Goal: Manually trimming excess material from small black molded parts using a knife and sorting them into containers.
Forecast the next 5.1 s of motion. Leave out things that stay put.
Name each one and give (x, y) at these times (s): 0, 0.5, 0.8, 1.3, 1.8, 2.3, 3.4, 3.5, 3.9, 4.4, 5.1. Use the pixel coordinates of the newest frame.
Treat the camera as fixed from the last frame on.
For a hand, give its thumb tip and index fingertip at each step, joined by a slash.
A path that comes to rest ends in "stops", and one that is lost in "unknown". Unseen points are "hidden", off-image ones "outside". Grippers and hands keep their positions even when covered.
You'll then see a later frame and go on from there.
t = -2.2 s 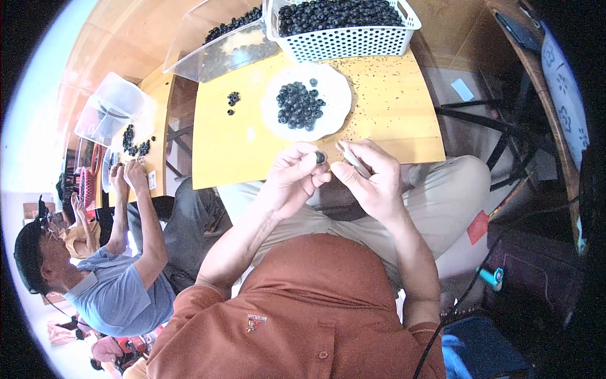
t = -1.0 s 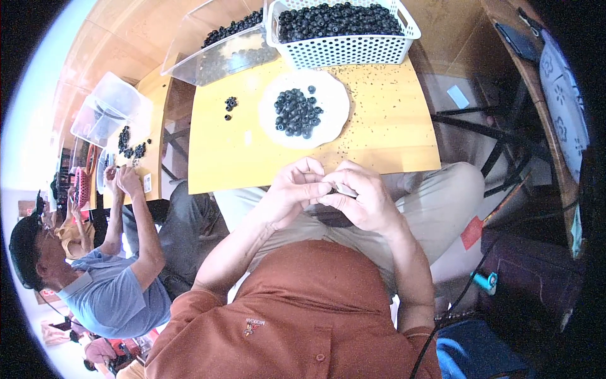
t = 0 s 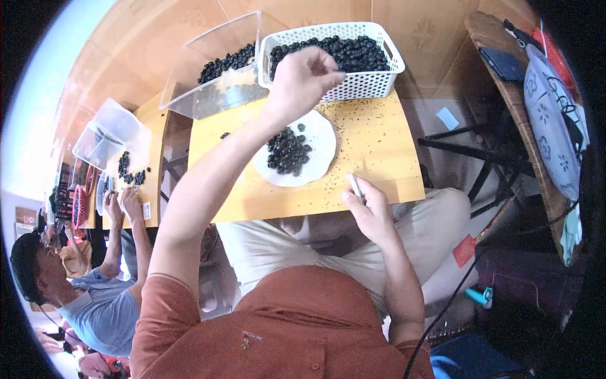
small craft knife: (355, 186) (356, 186) (354, 187) (355, 187) (355, 188) (354, 187) (316, 194) (315, 195) (314, 198) (313, 204) (312, 206)
small black molded part: (301, 138) (301, 138) (301, 136) (300, 133) (301, 143) (297, 157) (300, 187) (300, 188) (299, 191) (297, 197) (294, 198)
left hand: (339, 77)/(331, 75) (317, 111)/(315, 102) (299, 139)/(301, 133) (301, 139)/(303, 132) (298, 148)/(301, 140) (291, 161)/(294, 151) (291, 189)/(296, 178) (291, 191)/(296, 180) (290, 192)/(294, 184) (288, 198)/(292, 193) (285, 198)/(288, 193)
right hand: (345, 192)/(346, 177) (351, 192)/(348, 179) (348, 193)/(346, 183) (348, 194)/(347, 183) (348, 194)/(347, 183) (346, 193)/(345, 182) (315, 203)/(315, 188) (315, 204)/(315, 188) (313, 205)/(314, 191) (314, 210)/(313, 195) (312, 215)/(311, 199)

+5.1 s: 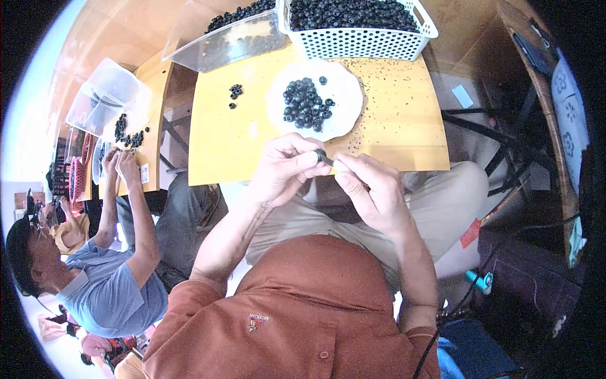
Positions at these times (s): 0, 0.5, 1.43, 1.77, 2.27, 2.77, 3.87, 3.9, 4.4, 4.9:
small craft knife: (340, 166) (337, 170) (347, 186) (346, 187) (340, 193) (364, 174) (376, 166) stops
small black molded part: (320, 155) (316, 162) (326, 181) (329, 185) (327, 194) (327, 170) hidden hidden hidden hidden
left hand: (310, 155)/(313, 149) (305, 165)/(306, 160) (316, 180)/(318, 166) (316, 182)/(319, 175) (320, 191)/(323, 168) (323, 171)/(318, 162) (331, 108)/(333, 99) (330, 110)/(332, 101) (332, 109)/(335, 102) (322, 112)/(324, 106)
right hand: (339, 176)/(339, 157) (339, 179)/(336, 162) (328, 190)/(326, 168) (326, 197)/(328, 180) (322, 204)/(327, 191) (340, 185)/(341, 160) (357, 167)/(356, 153) (356, 167)/(356, 153) (358, 164)/(358, 154) (360, 162)/(359, 151)

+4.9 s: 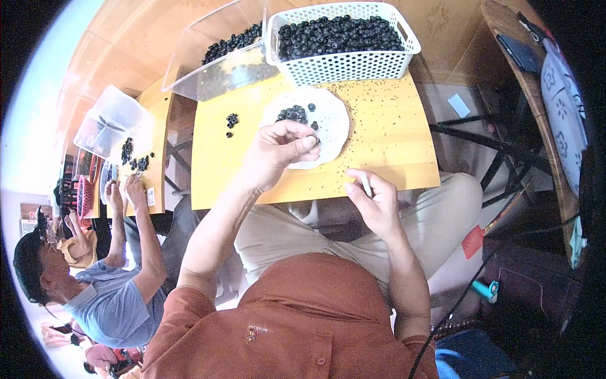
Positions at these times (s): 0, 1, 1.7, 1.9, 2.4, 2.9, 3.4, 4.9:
small craft knife: (366, 185) (342, 177) (338, 184) (336, 186) (337, 188) (332, 192) (331, 194) (340, 186)
small black molded part: (315, 140) (322, 163) (321, 170) (319, 174) (316, 178) (317, 181) (316, 182) (306, 191)
left hand: (309, 140)/(311, 134) (310, 166)/(316, 156) (309, 171)/(316, 163) (307, 175)/(312, 168) (304, 181)/(309, 174) (303, 182)/(309, 176) (304, 184)/(311, 178) (296, 196)/(301, 188)
right hand: (349, 185)/(348, 174) (343, 183)/(343, 171) (338, 191)/(338, 174) (338, 192)/(337, 177) (339, 195)/(338, 178) (333, 199)/(332, 183) (331, 202)/(332, 183) (340, 192)/(338, 178)

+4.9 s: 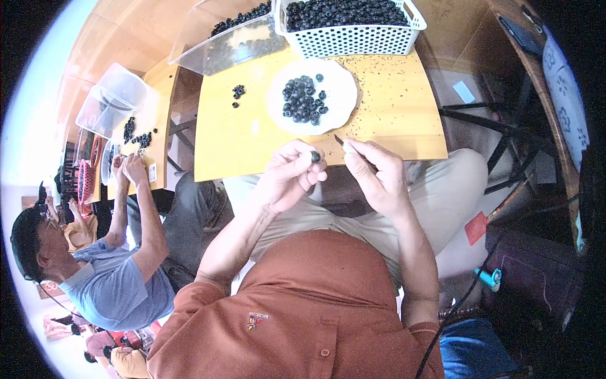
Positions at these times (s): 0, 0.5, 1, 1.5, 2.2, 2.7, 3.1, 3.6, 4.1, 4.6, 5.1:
small craft knife: (349, 150) (346, 175) (352, 163) (389, 115) (390, 110) (391, 113) (388, 114) (392, 113) (391, 116) stops
small black molded part: (314, 156) (326, 177) (321, 194) (315, 194) hidden hidden hidden hidden hidden hidden hidden
left hand: (305, 159)/(310, 151) (317, 176)/(316, 168) (312, 194)/(309, 187) (311, 195)/(307, 189) (313, 195)/(312, 190) (315, 192)/(314, 189) (340, 11)/(336, 6) (308, 68)/(309, 61) (318, 83)/(322, 76) (319, 82)/(326, 73) (313, 90)/(315, 80)
right hand: (350, 154)/(347, 142) (327, 182)/(325, 174) (333, 170)/(331, 173) (384, 123)/(381, 112) (387, 121)/(380, 121) (387, 123)/(381, 122) (385, 124)/(381, 129) (387, 126)/(381, 123) (387, 127)/(382, 119) stops

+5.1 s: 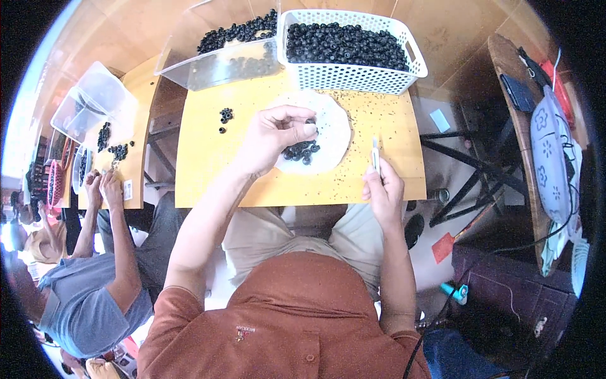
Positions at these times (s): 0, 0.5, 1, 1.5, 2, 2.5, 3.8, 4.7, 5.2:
small craft knife: (376, 157) (374, 157) (354, 164) (333, 174) (331, 178) (332, 182) (343, 175) (343, 213) (345, 220)
small black molded part: (311, 122) (311, 133) (315, 150) (317, 162) (316, 166) (315, 172) (314, 185) (332, 215) (334, 222)
left hand: (310, 129)/(313, 118) (304, 139)/(311, 124) (305, 150)/(315, 138) (305, 163)/(313, 151) (302, 165)/(312, 154) (302, 171)/(311, 161) (302, 188)/(312, 176) (320, 211)/(325, 189) (323, 220)/(328, 198)
right hand: (371, 170)/(368, 156) (369, 169)/(366, 156) (355, 172)/(356, 157) (333, 184)/(334, 164) (333, 187)/(334, 167) (333, 192)/(334, 173) (344, 186)/(344, 168) (325, 223)/(323, 205) (324, 232)/(329, 220)

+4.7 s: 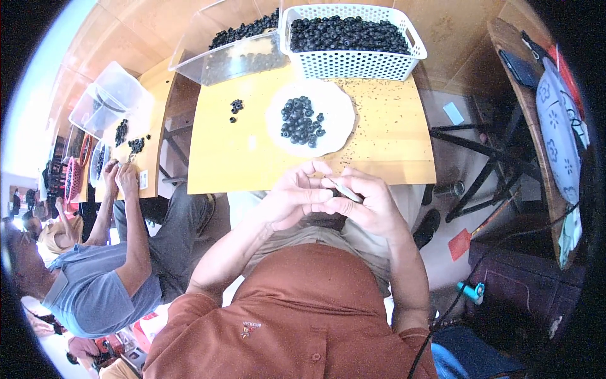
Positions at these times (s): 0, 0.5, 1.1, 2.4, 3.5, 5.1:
small craft knife: (347, 192) (349, 200) (383, 146) (382, 148) (385, 148) (333, 168)
small black molded part: (335, 193) (338, 201) (349, 149) hidden hidden hidden
small black molded part: (320, 117) (320, 117) (320, 117) (320, 114) (312, 119) (317, 155)
left hand: (324, 190)/(329, 169) (327, 199)/(333, 178) (346, 151)/(349, 141) (317, 121)/(323, 113) (308, 124)/(310, 114) (306, 153)/(311, 149)
right hand: (329, 202)/(327, 185) (328, 212)/(333, 200) (373, 150)/(376, 136) (374, 154)/(374, 141) (374, 153)/(375, 142) (337, 176)/(335, 160)

